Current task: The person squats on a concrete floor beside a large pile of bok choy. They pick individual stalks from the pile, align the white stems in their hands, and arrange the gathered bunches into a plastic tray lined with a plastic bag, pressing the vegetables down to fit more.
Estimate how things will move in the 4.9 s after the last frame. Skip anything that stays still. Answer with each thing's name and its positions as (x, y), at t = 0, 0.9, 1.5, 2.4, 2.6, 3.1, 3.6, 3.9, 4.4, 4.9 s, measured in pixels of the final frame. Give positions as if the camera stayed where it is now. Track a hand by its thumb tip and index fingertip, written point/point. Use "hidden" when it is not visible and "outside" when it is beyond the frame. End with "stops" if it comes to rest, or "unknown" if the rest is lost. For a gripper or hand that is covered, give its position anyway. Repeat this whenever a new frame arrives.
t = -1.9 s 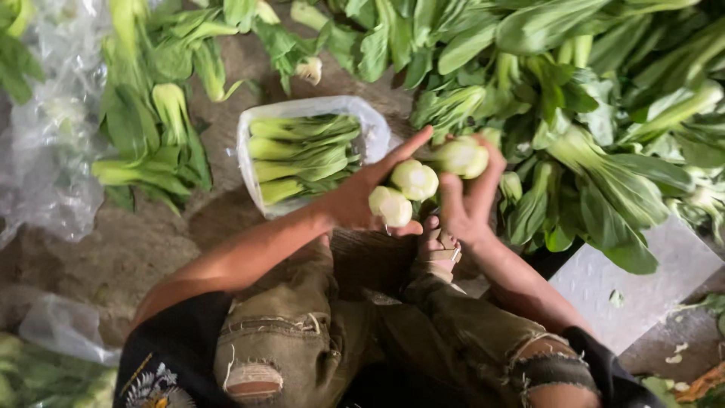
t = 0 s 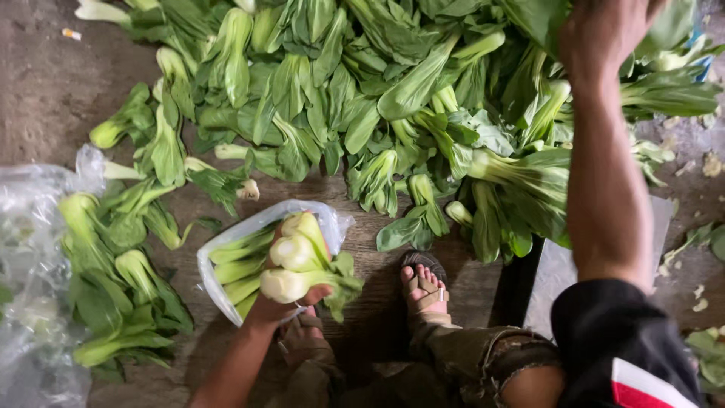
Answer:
bunch of bok choy: (301, 261) (356, 237) (290, 235) (319, 262) (323, 252) (289, 235) (292, 236) (296, 237) (301, 231) (323, 246)
single bok choy stalk: hidden hidden hidden (387, 153) (344, 182) (374, 195) (360, 255) (339, 260) (331, 269) (408, 170)
left hand: (338, 300)/(309, 243) (378, 271)/(324, 200) (340, 263)/(290, 193) (343, 289)/(311, 200) (366, 290)/(304, 200) (339, 272)/(291, 203) (331, 269)/(293, 197) (330, 273)/(301, 199) (319, 264)/(314, 197) (318, 255)/(333, 211)

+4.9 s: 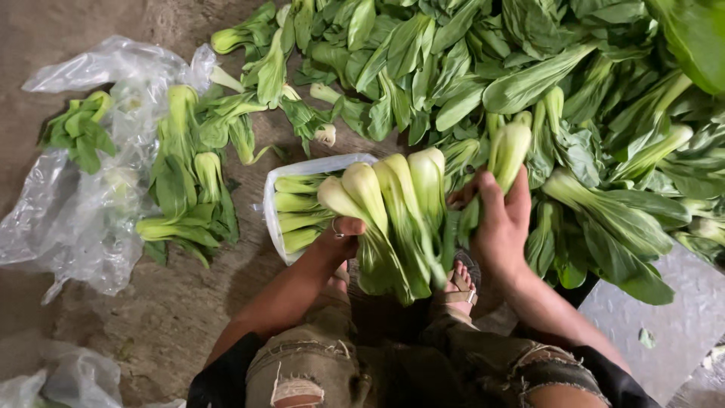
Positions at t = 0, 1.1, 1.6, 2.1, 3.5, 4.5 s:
bunch of bok choy: (387, 210) (379, 197) (378, 194) (355, 223) (367, 228) (334, 201)
white plastic bag tray liner: (315, 207) (315, 207) (315, 207) (315, 207) (315, 207) (335, 206)
left hand: (384, 215)/(405, 183) (409, 231)/(408, 177) (397, 222)/(411, 195) (356, 246)/(375, 230) (368, 225)/(366, 204) (307, 216)/(335, 176)
right hand: (487, 180)/(488, 163) (404, 226)/(405, 187) (402, 244)/(398, 207) (394, 233)/(408, 201) (416, 219)/(401, 204) (387, 191)/(392, 167)

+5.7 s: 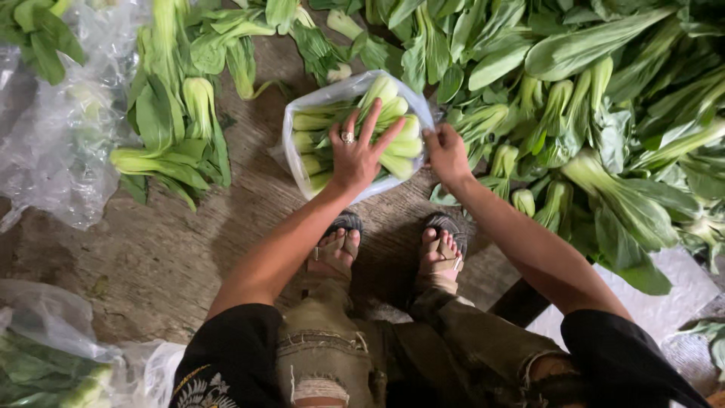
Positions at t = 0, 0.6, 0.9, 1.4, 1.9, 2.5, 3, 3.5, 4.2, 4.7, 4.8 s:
left hand: (373, 153)/(401, 121) (386, 123)/(372, 90) (384, 123)/(376, 91) (390, 118)/(404, 97) (410, 138)/(409, 136) (388, 180)/(377, 169) (394, 112)/(407, 96) (386, 117)/(398, 105) (405, 171)/(414, 144) (374, 180)/(374, 176) (380, 174)/(377, 169)
right hand: (426, 131)/(429, 134) (414, 118)/(425, 106) (422, 94)/(424, 96) (433, 106)/(431, 100) (414, 183)/(433, 165) (418, 178)/(418, 193) (413, 121)/(425, 104) (425, 96)/(422, 90) (410, 164)/(420, 181) (415, 169)/(414, 187) (413, 165)/(417, 180)

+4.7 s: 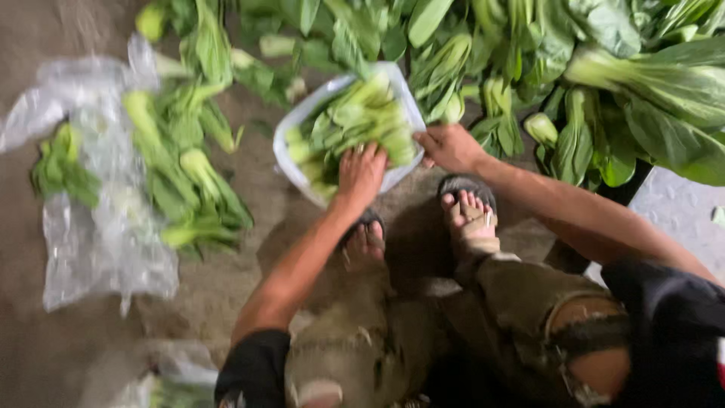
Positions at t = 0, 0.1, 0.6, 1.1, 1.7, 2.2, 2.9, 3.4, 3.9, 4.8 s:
bunch of bok choy: hidden hidden hidden hidden hidden (444, 55) (317, 117) (350, 120) (314, 133) (330, 150)
left hand: (382, 164)/(381, 159) (384, 155)/(380, 152) (287, 124)/(286, 116) (356, 98)/(363, 98) (323, 107)/(328, 103) (397, 141)/(348, 66) (350, 121)/(294, 65) (376, 160)/(326, 52) (311, 132)/(311, 103) (347, 189)/(324, 82)
right hand: (415, 137)/(423, 154) (411, 134)/(424, 146) outside outside outside (451, 86)/(473, 54) outside (368, 111)/(358, 77) outside (456, 19)/outside

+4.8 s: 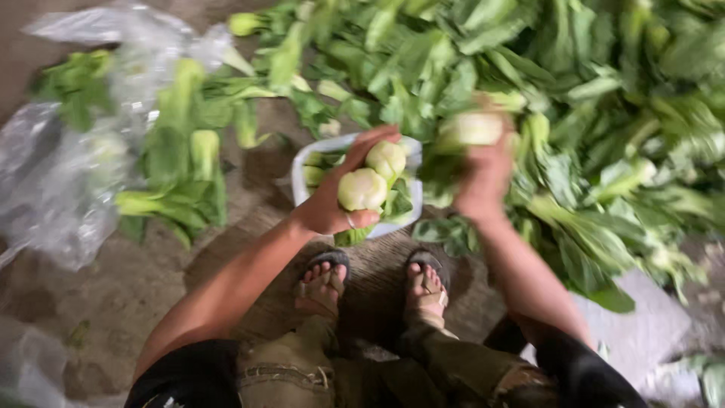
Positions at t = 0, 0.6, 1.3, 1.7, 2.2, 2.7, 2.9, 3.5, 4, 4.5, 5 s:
bunch of bok choy: (374, 184) (406, 170) (410, 175) (369, 192) (377, 184) (379, 195) (382, 195) (395, 180) (416, 179) (370, 198) (452, 178)
left hand: (378, 218)/(389, 135) (420, 225)/(386, 120) (400, 221)/(388, 130) (361, 194)/(380, 166) (361, 202)/(396, 154) (368, 217)/(400, 173) (370, 213)/(391, 180) (386, 222)/(396, 186) (402, 223)/(402, 142) (369, 255)/(354, 167) (427, 216)/(409, 152)
right hand: (487, 140)/(493, 102) (423, 201)/(420, 117) (415, 205)/(438, 131) (405, 179)/(409, 139) (525, 133)/(555, 132) (550, 121)/(583, 103) (445, 159)/(448, 142) (428, 151)/(427, 136) (413, 233)/(449, 146) (386, 256)/(380, 152) (427, 233)/(450, 163)

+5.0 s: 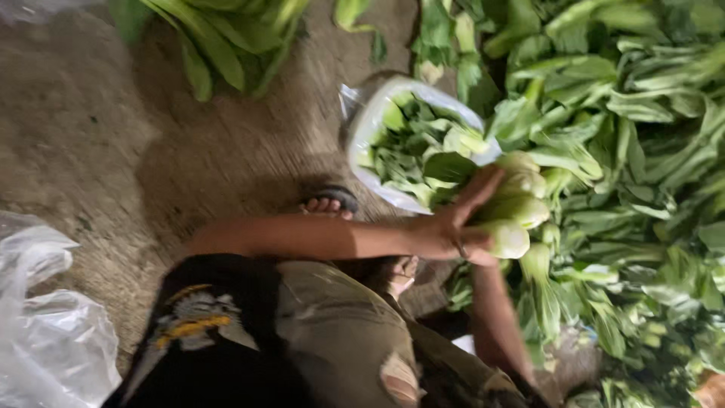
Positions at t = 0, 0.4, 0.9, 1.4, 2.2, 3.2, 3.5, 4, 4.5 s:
bunch of bok choy: (510, 206) (498, 195) (396, 144) (393, 141) (386, 143) (382, 143) (385, 140) (409, 146) (383, 141)
white plastic bag tray liner: (419, 144) (421, 145) (421, 144) (421, 146) (419, 144) (408, 152) (402, 153) (412, 153) (397, 150)
left hand: (493, 240)/(509, 166) (381, 122)/(360, 90) (385, 99)/(382, 82) (386, 93)/(385, 89) (389, 89)/(373, 77) (342, 173)/(326, 183) (342, 175)/(327, 194) (396, 173)/(420, 165) (384, 167)/(411, 143)
right hand: (436, 224)/(496, 178) (453, 218)/(501, 167) (386, 187)/(393, 122) (386, 192)/(385, 113) (382, 188)/(380, 105) (353, 173)/(374, 99) (354, 184)/(374, 102) (480, 187)/(494, 181) (423, 186)/(418, 196)

